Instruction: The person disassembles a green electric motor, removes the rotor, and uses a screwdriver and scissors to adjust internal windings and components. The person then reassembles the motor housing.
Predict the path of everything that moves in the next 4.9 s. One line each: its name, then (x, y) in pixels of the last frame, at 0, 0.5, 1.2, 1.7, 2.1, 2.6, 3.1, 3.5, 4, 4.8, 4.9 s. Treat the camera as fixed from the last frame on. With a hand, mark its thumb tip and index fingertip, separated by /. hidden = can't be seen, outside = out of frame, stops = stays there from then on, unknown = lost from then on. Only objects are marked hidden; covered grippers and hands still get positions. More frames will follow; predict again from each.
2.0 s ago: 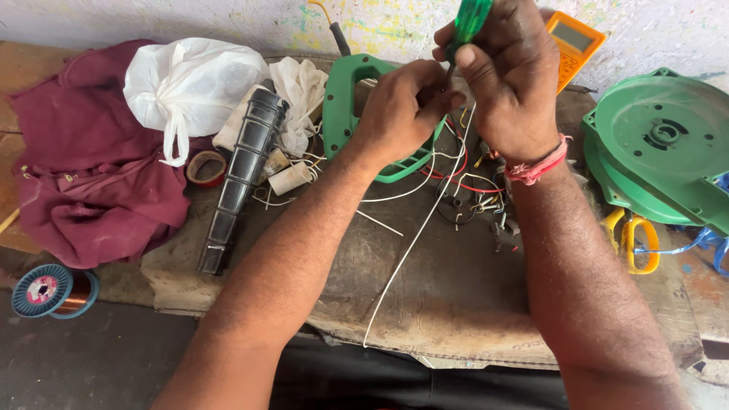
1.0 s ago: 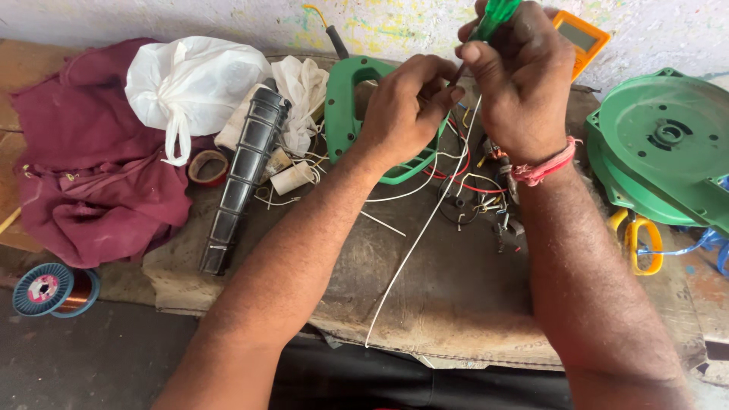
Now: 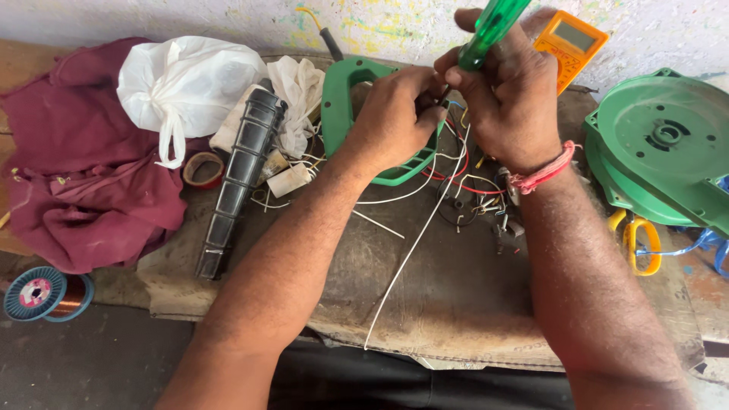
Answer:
green-handled screwdriver: (478, 48) (464, 45) (466, 39) (445, 47) (441, 58) (476, 39) (518, 35) (512, 31) (520, 34) (519, 42) (520, 43)
green motor housing with handle: (369, 121) (368, 121) (371, 119) (373, 118) (372, 114) (376, 121) (396, 119) (423, 126) (427, 131) stops
left hand: (442, 108)/(439, 90) (441, 104)/(440, 86) (436, 109)/(433, 101) (430, 105)/(427, 96) (450, 115)/(446, 109) (459, 128)/(463, 109) (363, 92)/(355, 55) (392, 102)/(376, 54) (404, 100)/(359, 34) (401, 99)/(364, 48) (403, 99)/(364, 47)
right hand: (455, 75)/(464, 28) (439, 68)/(472, 59) (453, 66)/(480, 18) (460, 79)/(462, 47) (451, 86)/(453, 61) (471, 59)/(483, 42) (528, 30)/(513, 28) (488, 45)/(512, 17) (509, 55)/outside (483, 55)/outside (488, 54)/outside

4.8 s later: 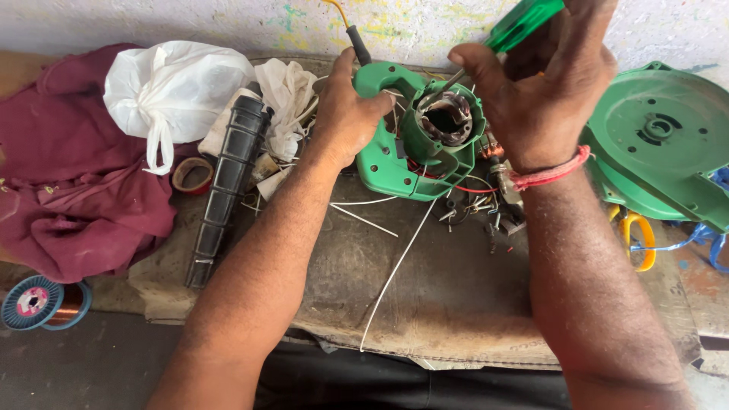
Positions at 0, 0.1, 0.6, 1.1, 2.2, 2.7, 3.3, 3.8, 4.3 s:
green-handled screwdriver: (501, 41) (502, 42) (504, 78) (519, 92) (513, 100) hidden hidden hidden (506, 97)
left hand: (388, 99)/(350, 48) (390, 99)/(350, 47) (394, 104)/(380, 57) (396, 104)/(383, 49) (399, 108)/(384, 59) (399, 108)/(383, 56) (397, 105)/(383, 58) stops
right hand: (466, 54)/outside (471, 53)/outside (602, 36)/(544, 52) (606, 41)/(516, 89) (597, 63)/(533, 120) (507, 108)/(482, 141) (525, 91)/(500, 135) (517, 74)/(495, 138) (615, 19)/(525, 82)

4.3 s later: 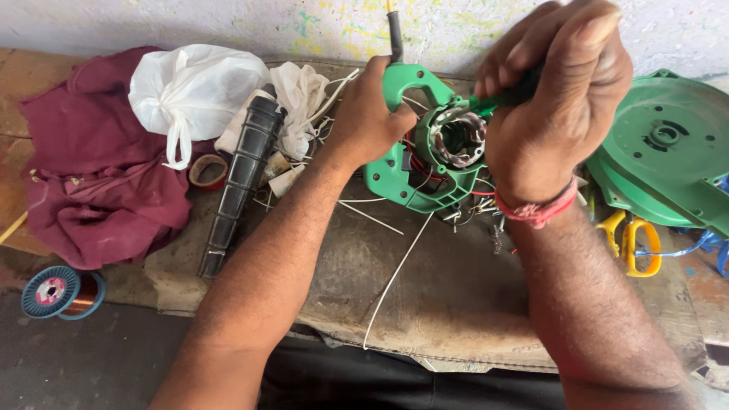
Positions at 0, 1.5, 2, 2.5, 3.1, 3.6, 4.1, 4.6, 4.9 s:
green-handled screwdriver: (507, 93) (488, 95) (512, 64) (499, 59) (448, 12) (445, 12) (452, 20) (462, 25) (456, 35)
left hand: (401, 109)/(391, 65) (407, 110)/(392, 61) (411, 112)/(400, 69) (407, 106)/(390, 71) (418, 104)/(406, 67) (440, 91)/(434, 87) (435, 93)/(435, 89) (441, 93)/(435, 90) (447, 98)/(435, 87)
right hand: (603, 20)/(526, 81) (558, 59)/(494, 101) (479, 51)/(481, 68) (451, 75)/(477, 101) outside/(419, 40) (425, 19)/(436, 12) outside/(439, 11) outside/(456, 7) (488, 14)/(469, 13)

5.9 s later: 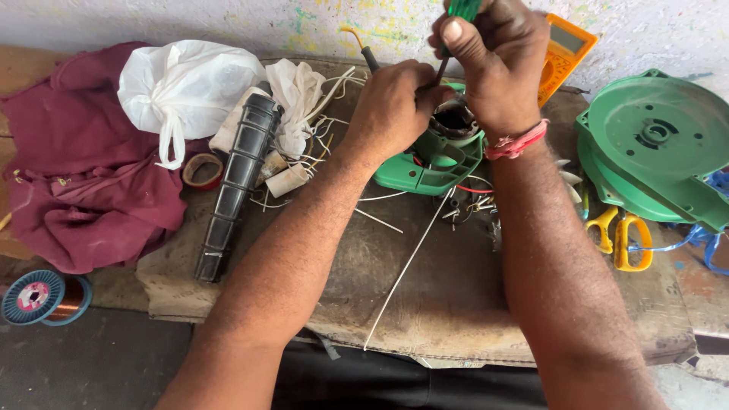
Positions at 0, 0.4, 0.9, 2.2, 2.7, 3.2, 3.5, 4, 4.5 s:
green-handled screwdriver: (458, 20) (462, 22) (465, 19) (458, 29) (452, 32) (447, 38) (469, 32) (450, 30) (523, 18)
left hand: (451, 92)/(436, 85) (450, 93)/(433, 89) (451, 93)/(435, 87) (452, 82)/(442, 70) (446, 80)/(447, 67) (448, 84)/(442, 68) (447, 89)/(449, 78) (447, 100)/(434, 83) (416, 110)/(417, 104)
right hand: (446, 22)/(451, 20) (431, 29)/(462, 23) (448, 32)/(448, 16) (426, 45)/(458, 27) (439, 50)/(443, 22) (418, 63)/(458, 43) (461, 60)/(458, 29) (430, 52)/(458, 37) (515, 34)/(523, 8)

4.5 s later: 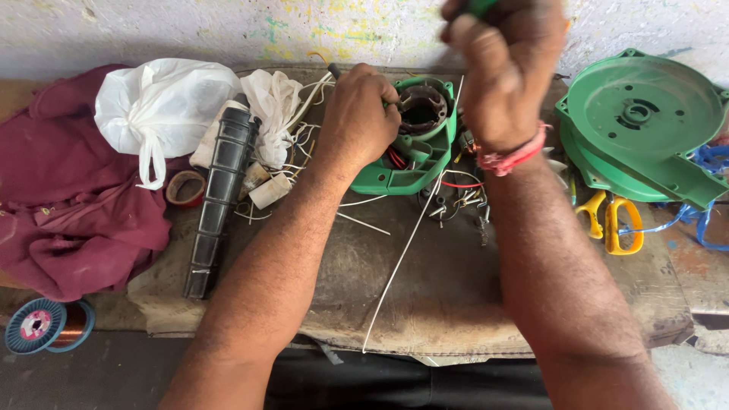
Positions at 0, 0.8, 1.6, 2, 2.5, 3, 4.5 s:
green-handled screwdriver: hidden (466, 56) (483, 57) (497, 50) (447, 83) (435, 87) (459, 142)
green motor housing with handle: (401, 137) (396, 130) (405, 133) (401, 126) (370, 131) (373, 129) (360, 130)
left hand: (391, 109)/(390, 103) (437, 137)/(429, 133) (362, 85)/(340, 68) (369, 100)/(363, 82) (353, 100)/(341, 44) (362, 96)/(344, 44) (330, 100)/(318, 72)
right hand: (472, 28)/(477, 1) (432, 79)/(453, 72) (438, 77)/(465, 76) (441, 67)/(463, 76) (435, 100)/(449, 88) (448, 100)/(448, 87) (434, 97)/(440, 85)

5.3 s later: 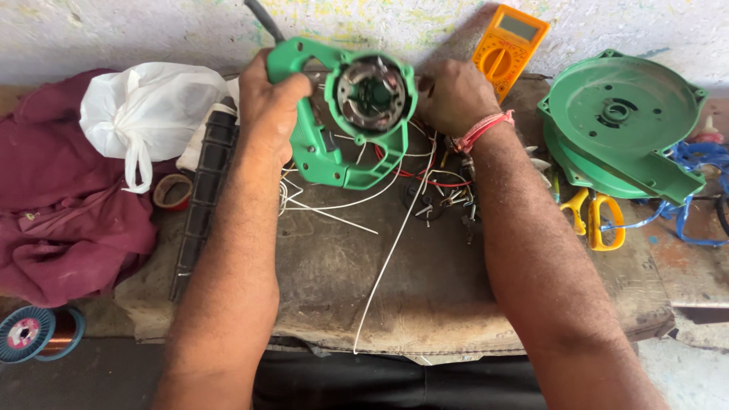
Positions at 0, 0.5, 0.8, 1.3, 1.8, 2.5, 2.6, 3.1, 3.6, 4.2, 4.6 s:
green motor housing with handle: (344, 112) (369, 132) (368, 131) (370, 134) stops
green round blower cover with spout: (615, 114) (615, 114) (615, 114) (615, 114) (615, 114) (628, 121) (631, 120) (674, 118) (649, 148) stops
yellow-handled scissors: (592, 216) (592, 216) (592, 216) (592, 216) (592, 216) (592, 216) (592, 216) (592, 216) (592, 216) (523, 248) (528, 242)
blue plastic string: (688, 188) (688, 188) (688, 188) (688, 188) (688, 188) (688, 188) (688, 188) (704, 179) (661, 244) stops
left hand: (302, 82)/(302, 54) (346, 95)/(337, 72) (345, 95)/(334, 77) (346, 99)/(334, 82) (347, 100)/(334, 82) (345, 99)/(333, 80) (346, 99)/(333, 80) (348, 100)/(333, 81) (349, 102)/(334, 83) (349, 102)/(329, 64) (350, 104)/(334, 62)
right hand: (417, 97)/(423, 89) (417, 21)/(424, 31) (482, 164)/(492, 159) (514, 199)/(525, 183) (562, 190)/(576, 184) (568, 192)/(577, 183) (584, 183)/(591, 183) (661, 194)/(660, 196) (594, 217)/(613, 214) (535, 268)/(521, 243) (559, 251)/(535, 227)

